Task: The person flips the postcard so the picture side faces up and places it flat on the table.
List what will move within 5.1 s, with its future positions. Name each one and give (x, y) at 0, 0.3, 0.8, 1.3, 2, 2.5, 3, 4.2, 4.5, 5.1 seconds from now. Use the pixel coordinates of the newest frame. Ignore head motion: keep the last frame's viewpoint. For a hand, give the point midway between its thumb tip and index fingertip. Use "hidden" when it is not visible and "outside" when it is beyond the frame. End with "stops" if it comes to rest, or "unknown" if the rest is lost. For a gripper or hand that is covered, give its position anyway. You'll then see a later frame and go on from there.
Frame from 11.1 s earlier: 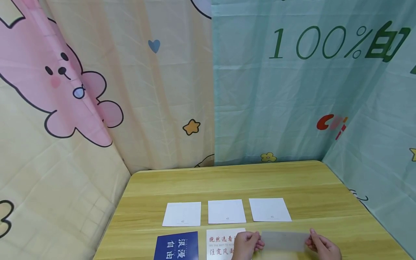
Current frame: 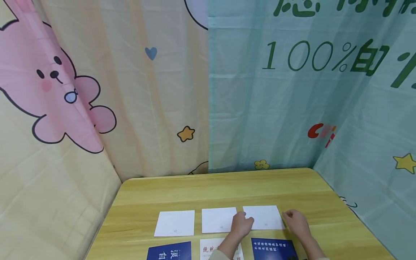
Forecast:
right hand: (285, 216) (285, 217) (283, 216) (282, 215) (279, 218) (280, 220) (279, 220) (279, 216) (280, 212) (283, 207)

